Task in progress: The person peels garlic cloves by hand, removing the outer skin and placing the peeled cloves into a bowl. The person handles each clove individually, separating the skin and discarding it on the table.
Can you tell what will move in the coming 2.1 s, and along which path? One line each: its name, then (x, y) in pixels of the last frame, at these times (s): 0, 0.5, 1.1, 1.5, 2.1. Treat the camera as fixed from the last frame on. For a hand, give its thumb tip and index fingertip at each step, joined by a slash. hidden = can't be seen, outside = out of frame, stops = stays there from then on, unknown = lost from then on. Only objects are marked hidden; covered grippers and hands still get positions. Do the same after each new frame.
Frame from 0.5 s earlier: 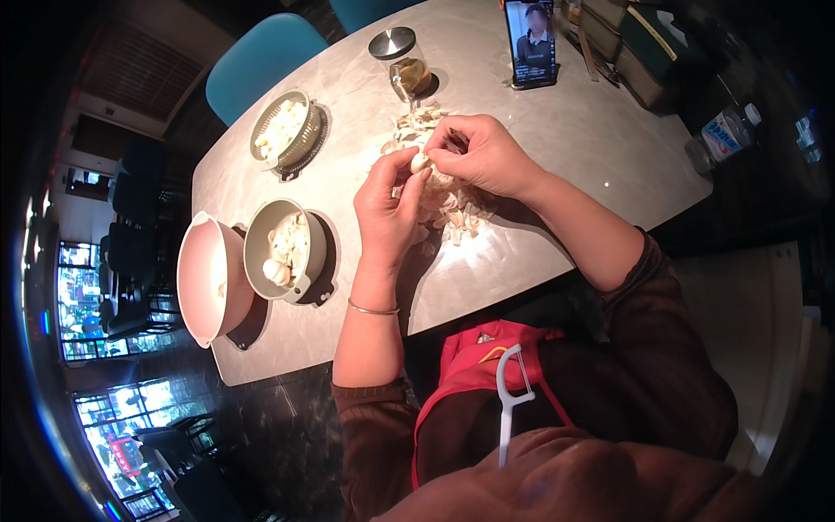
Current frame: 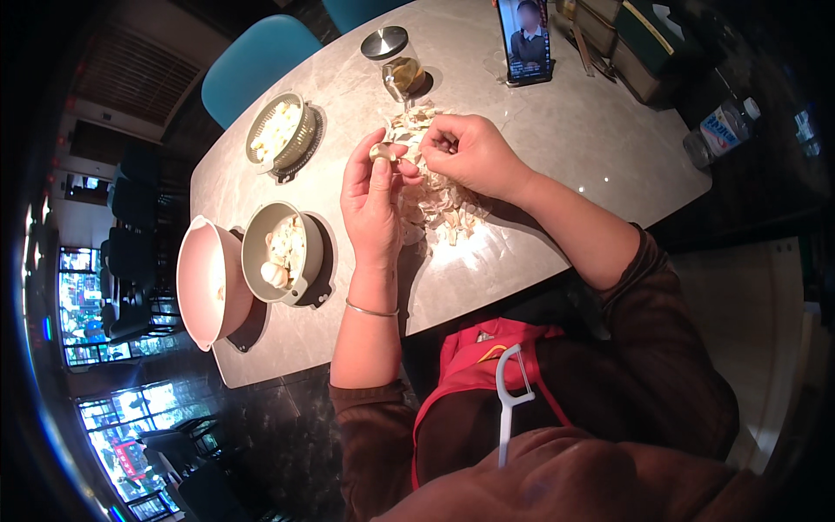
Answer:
garlic clove: (382, 153) (407, 158) (413, 159) (415, 160) (423, 156)
left hand: (381, 158)/(381, 133) (404, 162)/(409, 148) (420, 171)/(412, 142) (419, 173)/(413, 146) (421, 172)/(415, 148)
right hand: (425, 155)/(435, 154) (415, 156)/(417, 150) (418, 159)/(423, 156) (422, 157)/(427, 155) (428, 157)/(445, 149)

